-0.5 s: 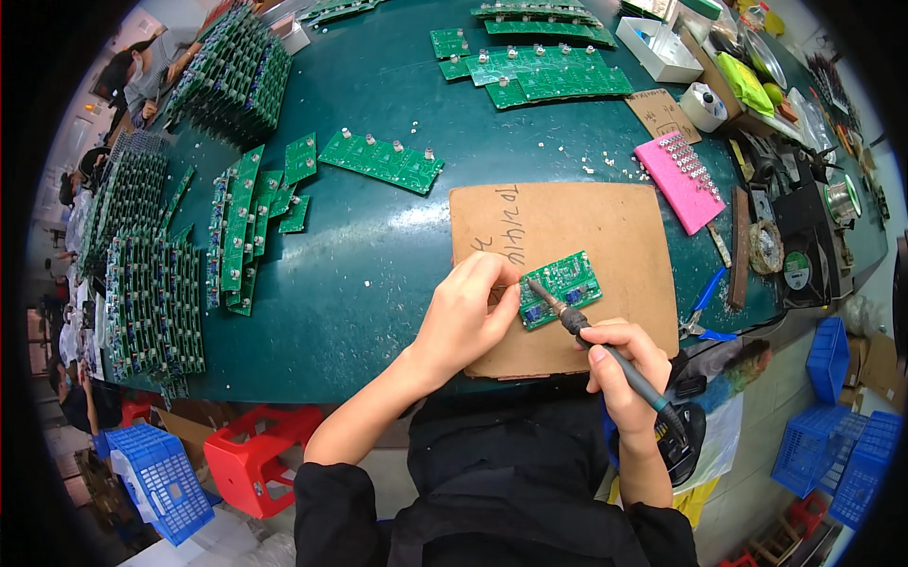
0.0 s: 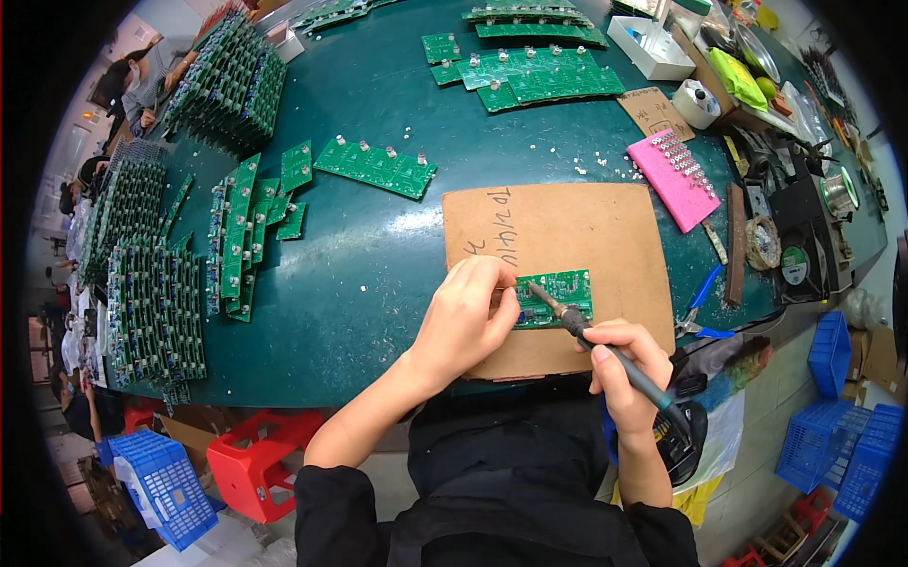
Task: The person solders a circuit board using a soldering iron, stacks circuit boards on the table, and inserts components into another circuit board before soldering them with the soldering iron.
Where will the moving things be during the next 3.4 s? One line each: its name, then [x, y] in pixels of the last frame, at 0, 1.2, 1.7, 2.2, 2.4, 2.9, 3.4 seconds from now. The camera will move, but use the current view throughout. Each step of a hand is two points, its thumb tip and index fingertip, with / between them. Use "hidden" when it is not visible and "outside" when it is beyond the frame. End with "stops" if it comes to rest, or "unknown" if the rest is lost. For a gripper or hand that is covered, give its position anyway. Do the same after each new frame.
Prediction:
small green circuit board: [548, 299] [550, 309] [552, 307] [549, 309] [555, 311] [552, 326] [539, 333]
soldering iron: [596, 343] [592, 352] [614, 349] [758, 318] [672, 295] [643, 305] [641, 323]
left hand: [506, 291]/[505, 282] [513, 292]/[511, 284] [513, 292]/[513, 284] [509, 291]/[503, 274] [510, 309]/[507, 288] [498, 338]/[500, 334] [484, 334]/[474, 322]
right hand: [596, 349]/[590, 333] [589, 357]/[587, 344] [621, 357]/[617, 339] [755, 292]/[746, 282] [631, 328]/[650, 304] [598, 340]/[607, 324] [599, 357]/[597, 339]

